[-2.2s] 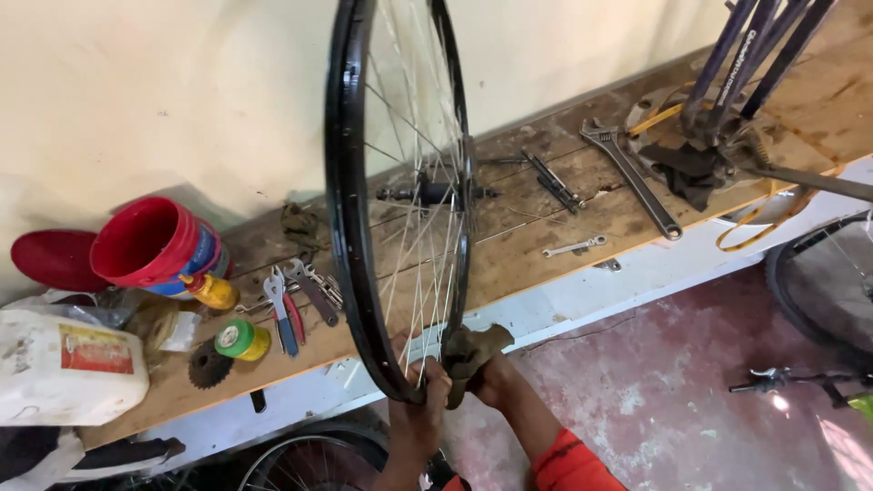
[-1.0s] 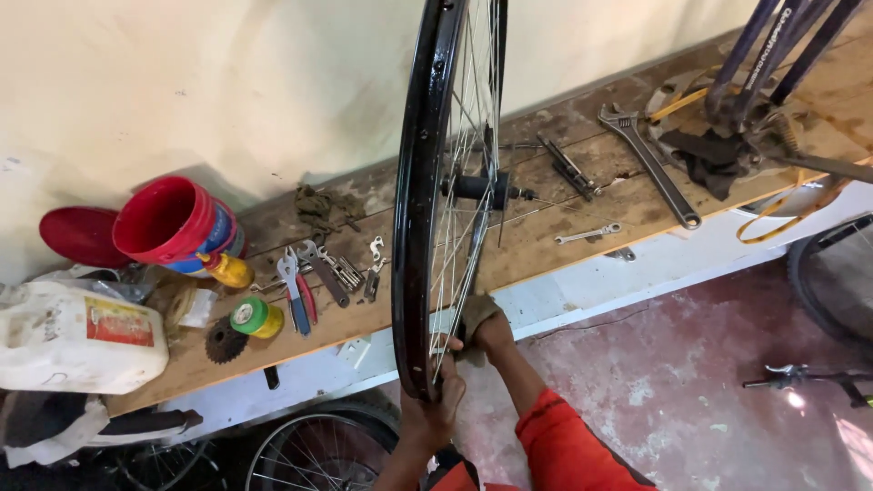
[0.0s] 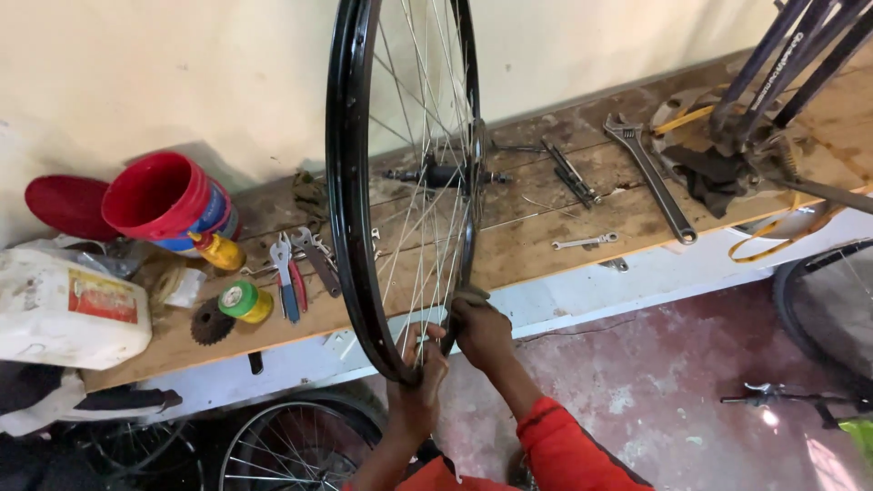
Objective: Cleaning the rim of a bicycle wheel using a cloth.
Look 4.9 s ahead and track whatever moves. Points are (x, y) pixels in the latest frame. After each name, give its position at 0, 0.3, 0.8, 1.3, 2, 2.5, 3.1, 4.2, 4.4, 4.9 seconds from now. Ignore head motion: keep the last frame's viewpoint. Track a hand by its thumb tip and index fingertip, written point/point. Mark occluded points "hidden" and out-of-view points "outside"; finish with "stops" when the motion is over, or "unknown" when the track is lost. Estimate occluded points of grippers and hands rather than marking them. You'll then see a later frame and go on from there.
black spoked bicycle wheel: (420, 172) (418, 165) (408, 173) (417, 174) (400, 173) (429, 176) (402, 164) (464, 168) (455, 170) (505, 173)
olive-brown cleaning cloth: (467, 303) (467, 326) (466, 329) (456, 334) (459, 305) (455, 308) (466, 308) (479, 334) (482, 321) (464, 337)
left hand: (441, 359)/(442, 344) (443, 338)/(414, 306) (434, 347)/(442, 350) (413, 342)/(421, 349) (402, 342)/(408, 355) (413, 345)/(420, 352) (423, 330)/(424, 328) (444, 352)/(448, 355) (443, 352)/(444, 361) (454, 344)/(446, 358)
right hand: (458, 330)/(456, 324) (453, 353)/(453, 349) (450, 362)/(456, 344) (434, 358)/(446, 347) (450, 335)/(444, 310) (441, 332)/(434, 298) (455, 330)/(447, 310) (459, 365)/(461, 349) (462, 349)/(454, 321) (457, 364)/(455, 349)

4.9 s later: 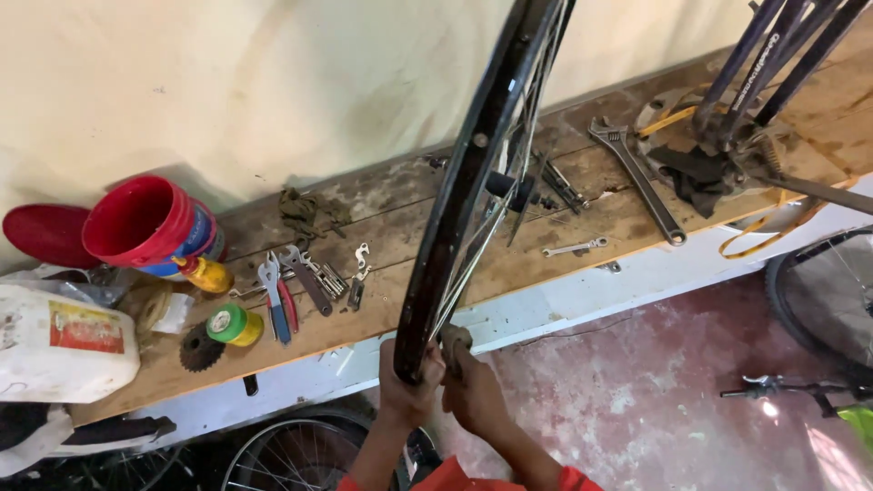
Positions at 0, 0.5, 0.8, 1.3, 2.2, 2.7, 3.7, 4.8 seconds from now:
black spoked bicycle wheel: (488, 179) (464, 171) (405, 163) (377, 174) (417, 179) (415, 182) (427, 166) (435, 182)
olive-brown cleaning cloth: (456, 344) (473, 310) (465, 305) (470, 339) (461, 330) (462, 316) (468, 303) (450, 316)
left hand: (443, 355)/(436, 369) (427, 346)/(424, 349) (421, 339)/(411, 352) (439, 345)/(455, 321) (423, 351)/(434, 331) (423, 358)/(430, 343) (425, 344)/(426, 312) (403, 363)/(393, 366)
right hand: (449, 372)/(447, 355) (450, 336)/(451, 326) (456, 323)/(448, 317) (450, 358)/(450, 349) (446, 377)/(445, 361) (456, 362)/(452, 331) (458, 336)/(454, 310) (431, 342)/(441, 327)

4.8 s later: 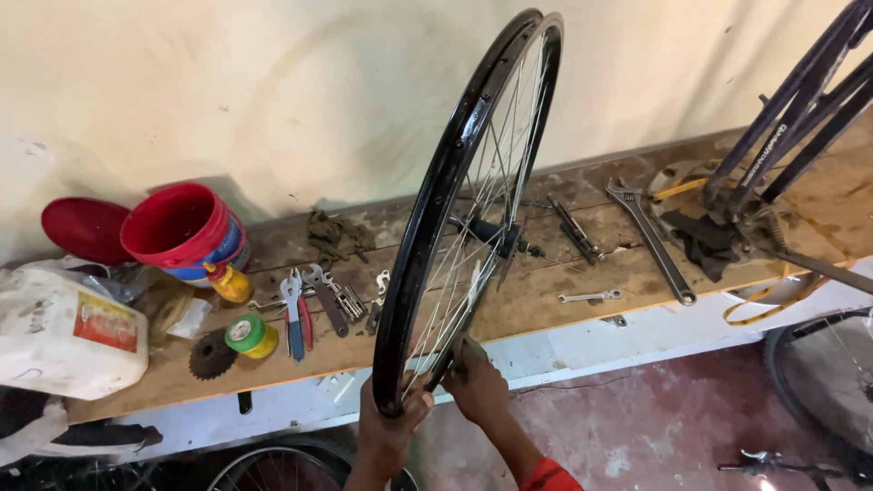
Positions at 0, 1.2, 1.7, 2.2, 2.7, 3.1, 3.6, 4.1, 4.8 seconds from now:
black spoked bicycle wheel: (477, 222) (458, 209) (458, 214) (454, 215) (461, 219) (446, 212) (446, 202) (448, 188) (417, 217)
olive-brown cleaning cloth: (467, 352) (465, 358) (459, 370) (467, 351) (463, 360) (454, 374) (453, 368) (471, 345) (442, 388)
left hand: (430, 390)/(419, 393) (438, 370)/(446, 370) (436, 376)/(443, 377) (433, 386)/(438, 385) (430, 386)/(437, 384) (427, 381)/(433, 379) (426, 359)/(435, 351) (444, 326)/(440, 306) (403, 373)/(403, 400)
right hand: (446, 376)/(455, 362) (445, 380)/(450, 374) (445, 397)/(455, 370) (460, 390)/(459, 376) (452, 392)/(450, 370) (448, 399)/(457, 399) (452, 377)/(465, 358) (464, 370)/(466, 348) (437, 417)/(432, 406)

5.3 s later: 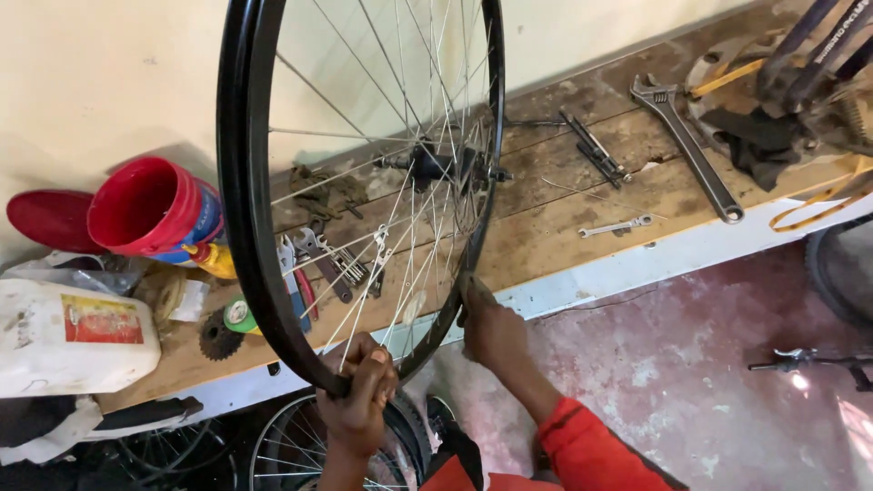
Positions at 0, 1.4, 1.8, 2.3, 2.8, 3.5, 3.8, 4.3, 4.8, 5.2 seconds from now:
black spoked bicycle wheel: (398, 164) (376, 159) (378, 162) (442, 164) (445, 163) (473, 141) (454, 145) (460, 58) (451, 8) (451, 1)
olive-brown cleaning cloth: (471, 292) (435, 301) (434, 318) (482, 312) (511, 317) (683, 248) (729, 185) outside (570, 125) (446, 200)
left hand: (383, 353)/(376, 392) (407, 294)/(411, 332) (403, 300)/(393, 343) (462, 339)/(460, 315) (482, 355)/(430, 301) (345, 173)/(305, 125) (248, 88)/(205, 60) (320, 98)/(321, 145) (411, 47)/outside (363, 24)/outside
right hand: (471, 327)/(465, 292) (382, 406)/(401, 299) (390, 379)/(411, 352) (462, 275)/(446, 235) (536, 290)/(506, 266) (699, 242)/(716, 197) (723, 167)/(743, 146) outside (599, 103)/(586, 91) (448, 226)/(440, 217)

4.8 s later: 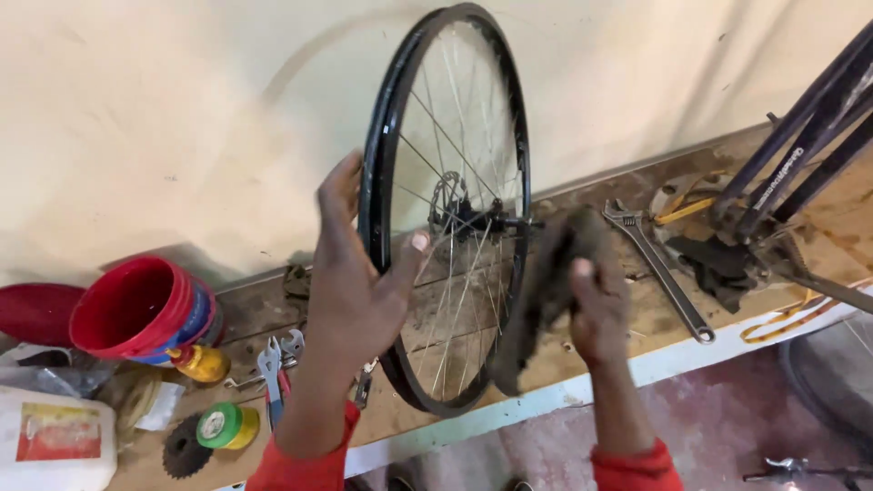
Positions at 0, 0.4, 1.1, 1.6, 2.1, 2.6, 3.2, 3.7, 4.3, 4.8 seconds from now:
black spoked bicycle wheel: (457, 215) (455, 203) (468, 193) (465, 186) (463, 196) (468, 197) (474, 198) (467, 211) (461, 211) (444, 228)
olive-brown cleaning cloth: (552, 280) (440, 336) (434, 352) (422, 319) (422, 377) (464, 269) (472, 269) (531, 287) (468, 270) (466, 264)
left hand: (423, 242)/(359, 176) (382, 215)/(353, 130) (396, 206)/(376, 122) (395, 210)/(371, 135) (384, 222)/(368, 142) (394, 226)/(380, 139) (386, 246)/(368, 145) (377, 267)/(345, 180) (388, 286)/(363, 207) (370, 311)/(325, 237)
right hand: (577, 265)/(565, 252) (441, 363)/(434, 353) (419, 344)/(431, 356) (430, 319)/(423, 321) (435, 372)/(435, 372) (458, 279)/(457, 255) (476, 274)/(469, 270) (511, 268)/(509, 247) (497, 263)/(488, 255) (482, 257)/(478, 233)

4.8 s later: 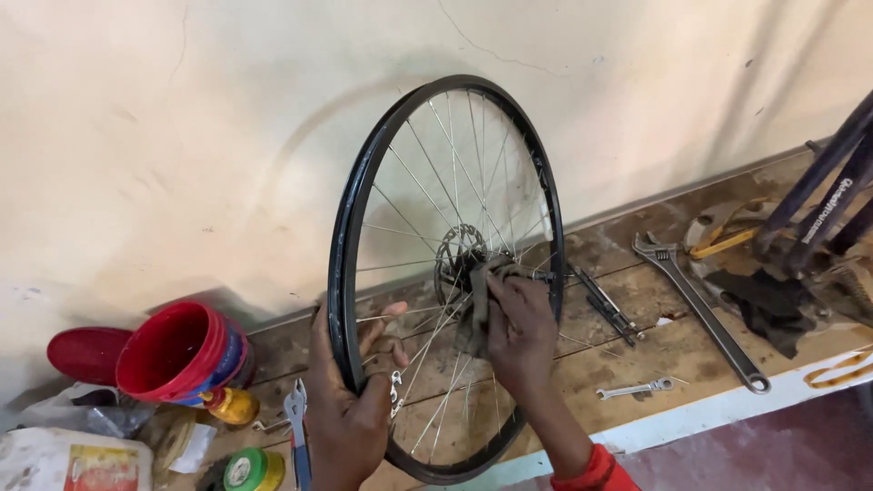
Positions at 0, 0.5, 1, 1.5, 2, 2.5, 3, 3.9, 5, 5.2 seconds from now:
black spoked bicycle wheel: (456, 273) (470, 270) (443, 317) (472, 310) (493, 340) (457, 355) (486, 323) (490, 315) (461, 343) (463, 344)
olive-brown cleaning cloth: (484, 303) (516, 302) (493, 351) (457, 356) (452, 370) (502, 360) (491, 264) (541, 329) (504, 360) (527, 362)
left hand: (382, 361)/(337, 287) (418, 394)/(377, 314) (386, 288)/(384, 233) (436, 299)/(455, 253) (458, 302)/(464, 257) (405, 216)/(437, 218) (462, 215)/(465, 239) (442, 199)/(460, 214) (421, 233)/(431, 234) (413, 251)/(416, 255)
right hand: (501, 295)/(495, 271) (525, 267)/(522, 244) (501, 315)/(495, 315) (474, 315)/(460, 297) (479, 319)/(460, 300) (529, 338)/(511, 312) (511, 234)/(511, 231) (560, 320)/(549, 289) (535, 352)/(532, 330) (537, 328)/(534, 330)

